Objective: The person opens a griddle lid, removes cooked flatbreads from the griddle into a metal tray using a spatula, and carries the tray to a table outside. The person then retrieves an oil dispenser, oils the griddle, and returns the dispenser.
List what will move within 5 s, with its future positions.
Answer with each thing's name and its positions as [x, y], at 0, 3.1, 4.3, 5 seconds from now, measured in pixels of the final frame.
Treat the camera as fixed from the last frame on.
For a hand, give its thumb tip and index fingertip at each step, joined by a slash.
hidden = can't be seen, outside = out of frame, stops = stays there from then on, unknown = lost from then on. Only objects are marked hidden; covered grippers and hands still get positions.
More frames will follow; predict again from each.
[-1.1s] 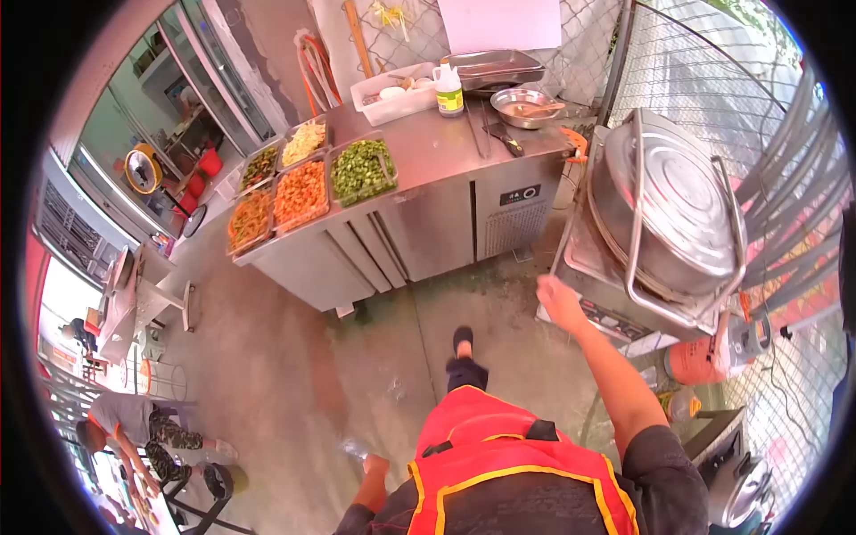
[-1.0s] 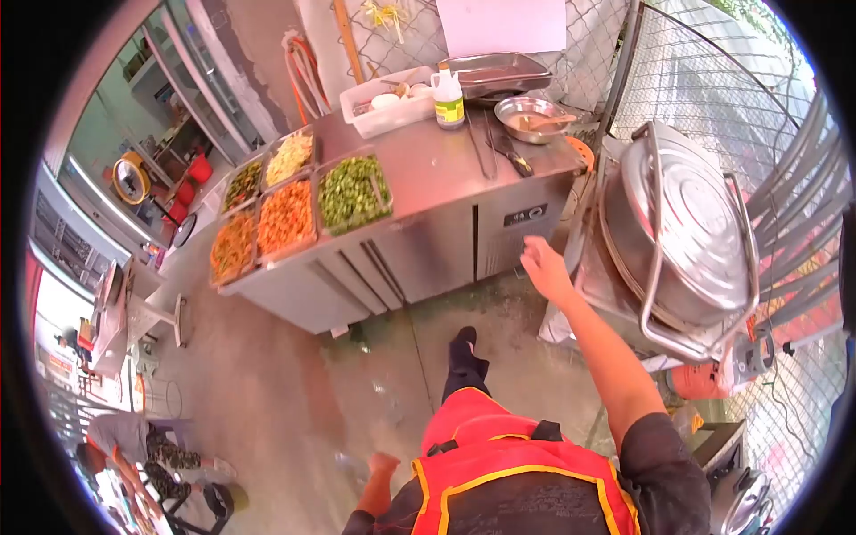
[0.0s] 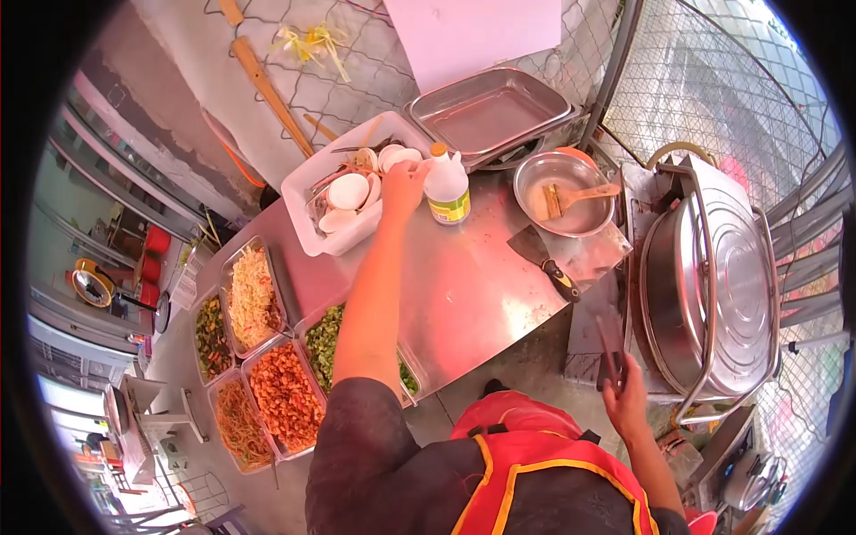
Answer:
metal tongs: [613, 354] hidden [755, 317] [767, 320]
round griddle lid: [716, 288] [768, 143] [768, 163] [768, 163]
left hand: [426, 166]/[416, 167] [465, 118]/[469, 130] [624, 376]/[594, 369] [635, 373]/[609, 364]

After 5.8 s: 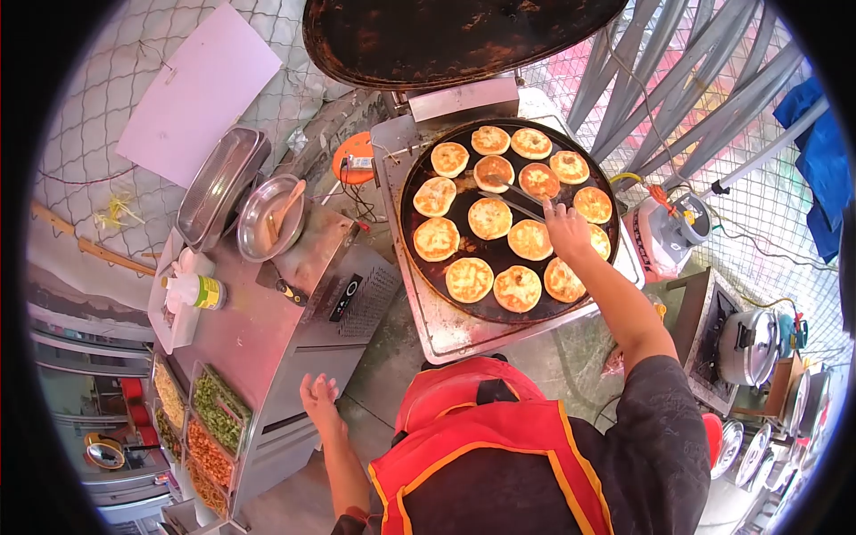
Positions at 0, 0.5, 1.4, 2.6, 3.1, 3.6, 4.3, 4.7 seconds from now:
metal tongs: [519, 201] [562, 292] [509, 261] [464, 284] [416, 277] [461, 286] [569, 287] [580, 349]
rectangular metal tray: [221, 185] [221, 185] [221, 185] [221, 185] [221, 197] [199, 187] [346, 395] [410, 434]
left hand: [319, 380]/[310, 374] [331, 345]/[326, 338] [324, 354]/[320, 345] [202, 258]/[210, 262] [202, 243]/[205, 242] [184, 249]/[183, 243] [335, 493]/[332, 495] [399, 496]/[397, 492]
right hand: [556, 220]/[551, 202] [574, 306]/[571, 317] [514, 283]/[511, 292] [480, 347]/[492, 316] [415, 345]/[435, 319] [458, 356]/[478, 331] [579, 333]/[575, 329] [593, 364]/[589, 372]

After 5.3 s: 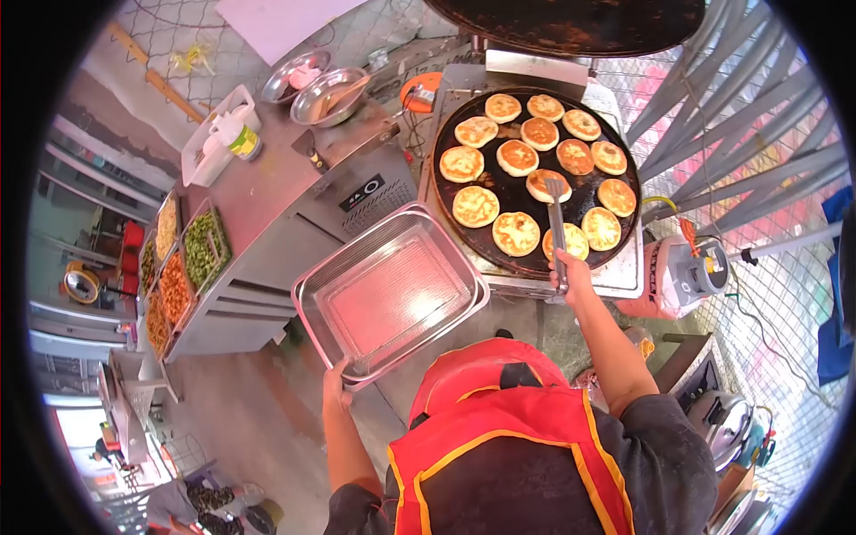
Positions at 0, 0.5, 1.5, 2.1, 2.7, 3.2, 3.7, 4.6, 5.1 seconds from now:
metal tongs: [556, 230] [474, 266] [531, 195] [487, 294] [583, 191] [523, 259] [516, 256] [483, 235] [522, 202]
round golden flatbread: [575, 156] [575, 156] [575, 156] [575, 156] [571, 155] [480, 207] [451, 275] stops
round golden flatbread: [539, 134] [539, 134] [539, 134] [539, 134] [539, 134] [539, 134] [539, 134] [452, 192] [424, 231]
round golden flatbread: [548, 186] [449, 221] [436, 232] stops
round golden flatbread: [518, 158] [518, 158] [516, 156] [456, 268] stops
left hand: [344, 357]/[350, 356] [347, 353]/[352, 350] [338, 353]/[344, 351] [336, 348]/[340, 345] [335, 348]/[340, 346] [336, 345]/[341, 344] [332, 345]/[337, 343] [332, 350]/[338, 347] [333, 342]/[337, 340]
right hand: [560, 250]/[556, 257] [499, 305]/[497, 292] [537, 217]/[535, 223] [522, 332]/[527, 310] [584, 205]/[583, 212] [546, 301]/[542, 307] [548, 300]/[551, 294] [512, 279]/[516, 285] [543, 249]/[550, 240]

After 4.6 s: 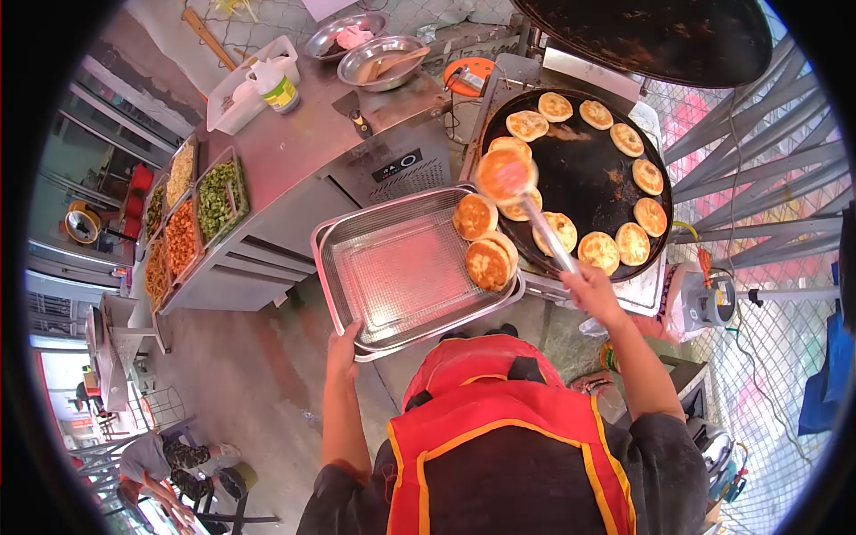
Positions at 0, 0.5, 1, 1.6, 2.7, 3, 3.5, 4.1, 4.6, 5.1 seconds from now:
metal tongs: [542, 225] [581, 199] [650, 192] [668, 205] [662, 174] [666, 177] [651, 173] [661, 190] [671, 206] [570, 272]
rectangular metal tray: [416, 272] [417, 261] [425, 257] [425, 255] [424, 260] [426, 266] [425, 269] [456, 316] [441, 326] [439, 325]
round golden flatbread: [506, 175] [469, 210] stops
round golden flatbread: [647, 177] [647, 177] [663, 164] [639, 159] [606, 205] stops
round golden flatbread: [626, 139] [626, 139] [626, 139] [626, 139] [638, 141] [633, 189] stops
left hand: [357, 322]/[361, 320] [358, 313]/[360, 312] [362, 312]/[363, 306] [360, 311]/[364, 307] [362, 317]/[366, 315] [363, 321]/[367, 320] [363, 327]/[366, 324] [405, 364]/[405, 356] [399, 373]/[398, 366] [397, 367]/[395, 362]
right hand: [565, 274]/[565, 280] [595, 249]/[600, 242] [644, 198]/[638, 203] [675, 242]/[683, 232] [674, 205]/[680, 188] [668, 200]/[675, 195] [655, 185]/[657, 197] [663, 194]/[667, 170] [674, 255]/[687, 238] [603, 325]/[609, 300]

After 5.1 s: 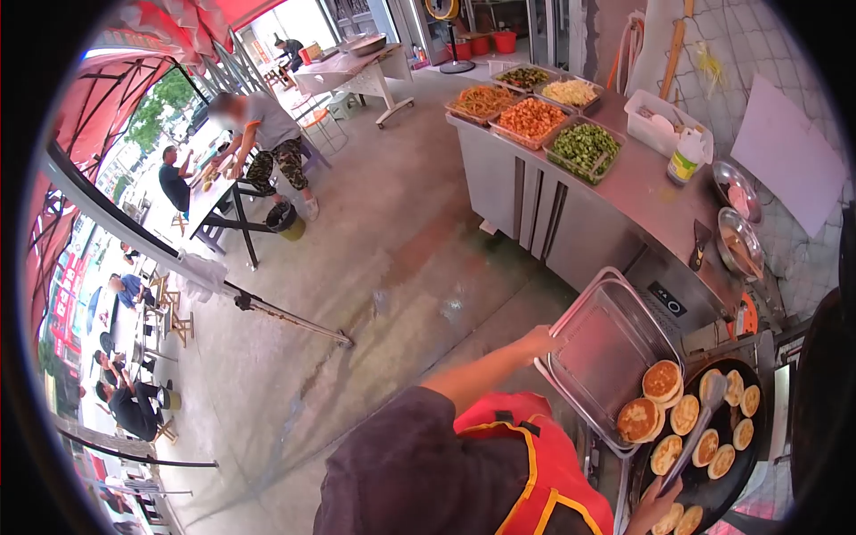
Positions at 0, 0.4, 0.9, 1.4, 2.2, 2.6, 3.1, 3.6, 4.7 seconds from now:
metal tongs: [693, 435] [574, 320] [619, 364] [726, 421] [705, 498] [714, 425] [699, 372] [706, 477] [668, 442]
rectangular metal tray: [611, 361] [609, 356] [609, 361] [643, 333] [643, 335] [632, 336] stops
round golden flatbread: [713, 487] [713, 487] [713, 487] [713, 487] [726, 481] [728, 382] [678, 341] [674, 351] [674, 351]
left hand: [563, 340]/[556, 336] [565, 346]/[562, 344] [565, 346]/[558, 343] [594, 305]/[592, 307] [597, 306]/[594, 310] [581, 310]/[578, 313] [579, 315]/[574, 318] [587, 308]/[583, 312] [586, 309]/[583, 311]
right hand: [662, 481]/[679, 474] [597, 406]/[627, 367] [616, 437]/[641, 412] [697, 451]/[702, 451] [693, 504]/[687, 502] [694, 456]/[686, 460] [704, 407]/[711, 390] [688, 504]/[682, 502] [650, 488]/[654, 484]

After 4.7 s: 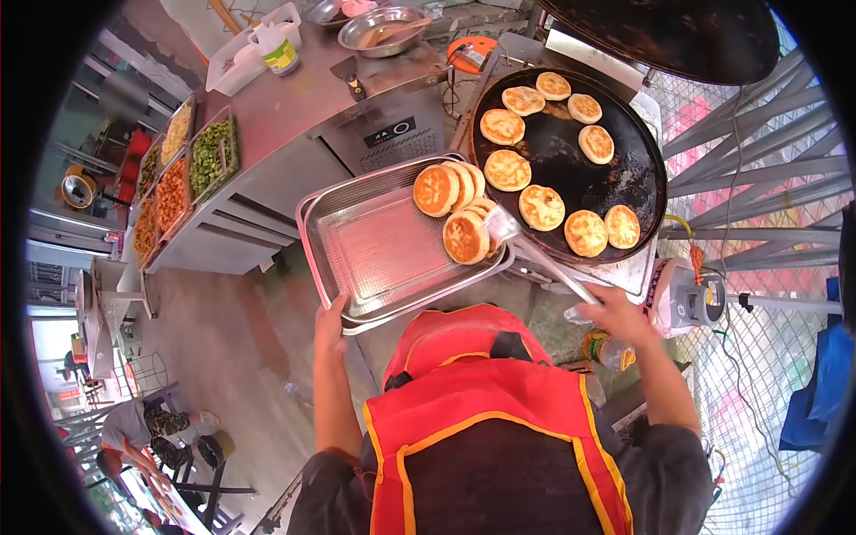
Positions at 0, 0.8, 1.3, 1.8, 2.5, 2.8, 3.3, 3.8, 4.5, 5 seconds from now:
metal tongs: [542, 261] [604, 204] [604, 213] [604, 223] [558, 196] [533, 212] [505, 234] [522, 160] [425, 209] [578, 239]
rectangular metal tray: [403, 242] [407, 240] [402, 270] [419, 288] [404, 246] [403, 252] [408, 269] [406, 253] [392, 256] [402, 244]
round golden flatbread: [540, 207] [580, 167] [584, 187] stops
round golden flatbread: [507, 170] [507, 170] [507, 170] [507, 170] [539, 150] [495, 154] [426, 213] stops
round golden flatbread: [502, 127] [502, 127] [502, 127] [502, 127] [502, 127] [502, 127] [502, 127] [503, 125] [398, 209] [405, 212]
left hand: [342, 294]/[347, 293] [346, 298]/[351, 296] [366, 324]/[375, 323] [382, 326]/[386, 323] [347, 307]/[350, 304] [348, 309]/[351, 304] [355, 329]/[355, 326] [349, 312]/[354, 310] [348, 313]/[352, 307] [346, 301]/[348, 299]
right hand: [582, 309]/[583, 295] [623, 251]/[632, 225] [575, 252]/[564, 252] [617, 259]/[627, 245] [562, 217]/[558, 222] [552, 254]/[549, 258] [541, 280]/[539, 266] [531, 180]/[531, 189] [502, 208]/[463, 191] [589, 266]/[582, 272]

